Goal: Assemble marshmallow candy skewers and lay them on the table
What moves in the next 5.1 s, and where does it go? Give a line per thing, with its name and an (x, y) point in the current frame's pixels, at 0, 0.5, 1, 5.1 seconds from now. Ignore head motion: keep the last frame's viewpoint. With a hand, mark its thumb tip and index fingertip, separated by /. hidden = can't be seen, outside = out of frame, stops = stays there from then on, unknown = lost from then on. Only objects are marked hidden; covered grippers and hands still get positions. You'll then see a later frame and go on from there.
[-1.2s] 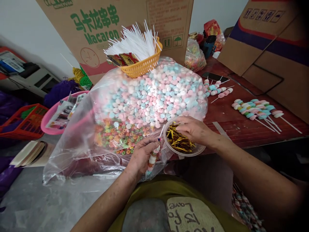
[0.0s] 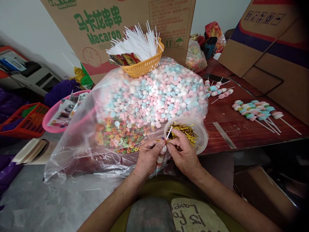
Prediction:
wrapped marshmallow skewer: (162, 155) (159, 169) (155, 157) hidden
gold twist tie: (165, 144) (164, 158) (161, 144) hidden
left hand: (165, 141)/(163, 151) (166, 156)/(164, 159) (164, 146)/(160, 150) (150, 158)/(148, 158)
right hand: (169, 145)/(171, 130) (167, 157)/(164, 162) (163, 147)/(165, 155) (217, 173)/(214, 168)

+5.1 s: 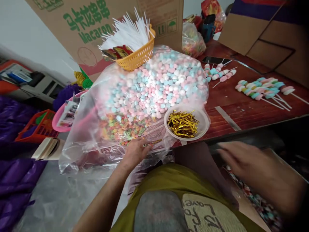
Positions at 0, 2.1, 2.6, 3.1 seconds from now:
right hand: (217, 151)/(215, 147) (226, 72)/(227, 74) (227, 123)/(223, 123) (182, 124)/(185, 128)

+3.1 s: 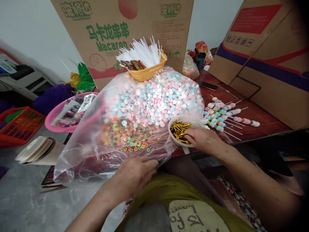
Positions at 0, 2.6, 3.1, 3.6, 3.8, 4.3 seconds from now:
stack of printed clear wrappers: hidden (85, 102) (84, 108) (84, 111) stops
left hand: (151, 177)/(153, 174) (86, 96)/(84, 97) (65, 101)/(61, 97) (72, 108)/(61, 106) stops

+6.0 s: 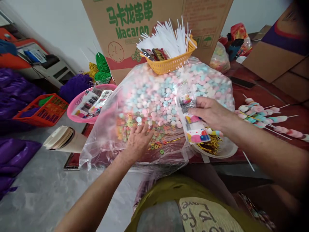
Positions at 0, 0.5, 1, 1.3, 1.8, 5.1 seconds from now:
pastel marshmallow skewer: hidden (228, 134) (228, 134) (228, 134) (228, 134) (210, 144)
stack of printed clear wrappers: (192, 120) (165, 161) (175, 134) (186, 144) (192, 136) (182, 134)
left hand: (149, 143)/(152, 138) (142, 127)/(143, 129) (153, 129)/(153, 131) (175, 145)/(173, 126) (205, 153)/(199, 149) (192, 163)/(187, 162)
right hand: (187, 112)/(187, 107) (162, 153)/(162, 155) (169, 128)/(171, 128) (186, 145)/(190, 149) (212, 145)/(216, 154) (247, 148)/(231, 147)

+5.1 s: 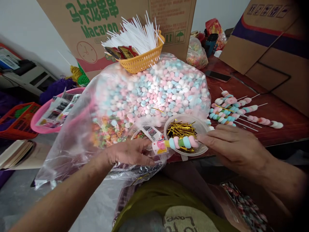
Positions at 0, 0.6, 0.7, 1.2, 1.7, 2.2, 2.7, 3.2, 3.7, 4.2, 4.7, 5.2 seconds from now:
pastel marshmallow skewer: (178, 143) (168, 154) (167, 154) (165, 153) (161, 163) (161, 155) (161, 150) (157, 169) (163, 161) (160, 164) (150, 179) (151, 171)
single printed clear wrapper: (158, 148) (165, 154) (165, 154) (164, 154) (159, 164) (161, 155) (160, 151) (157, 171) (162, 162) (160, 166) (149, 181) (151, 172)
left hand: (157, 166)/(154, 164) (165, 162)/(163, 152) (166, 163)/(163, 151) (173, 169)/(176, 135) (165, 187)/(166, 175) (171, 167)/(173, 154) (161, 158)/(162, 150) (166, 158)/(171, 159) (166, 150)/(164, 163) (166, 153)/(167, 160) (166, 163)/(162, 173) (180, 168)/(183, 163)
right hand: (206, 144)/(195, 144) (192, 154)/(184, 159) (193, 151)/(187, 156) (186, 147)/(187, 155) (193, 147)/(187, 152) (181, 143)/(179, 149) (175, 149)/(173, 154) (165, 149)/(166, 158) (175, 140)/(165, 132) (165, 150)/(166, 159) (167, 167)/(155, 160) (187, 170)/(191, 176)

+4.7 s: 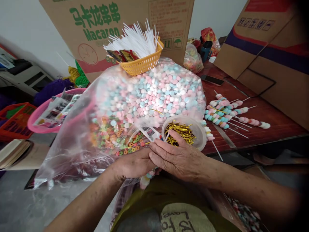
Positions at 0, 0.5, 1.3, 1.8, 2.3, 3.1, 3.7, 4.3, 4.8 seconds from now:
pastel marshmallow skewer: (149, 175) (150, 168) (152, 158) (158, 155) (168, 140) (170, 139) (166, 149) (162, 160) (153, 158)
single printed clear wrapper: (148, 177) (150, 170) (151, 160) (157, 157) (168, 142) (169, 141) (165, 151) (161, 162) (153, 160)
gold twist tie: hidden hidden hidden hidden (188, 115) (185, 123) (165, 127) (168, 145) (158, 135)
left hand: (165, 161)/(160, 170) (177, 164)/(180, 160) (158, 142)/(154, 142) (164, 138)/(162, 137) (175, 124)/(171, 125) (177, 124)/(171, 122) (174, 133)/(173, 138) (172, 145)/(169, 138) (159, 137)/(160, 137)
right hand: (165, 163)/(153, 158) (184, 167)/(188, 172) (192, 132)/(190, 135) (182, 140)/(189, 148) (188, 127)/(194, 134) (187, 126)/(189, 132) (171, 133)/(176, 139) (167, 149)/(169, 154) (163, 139)/(163, 147)

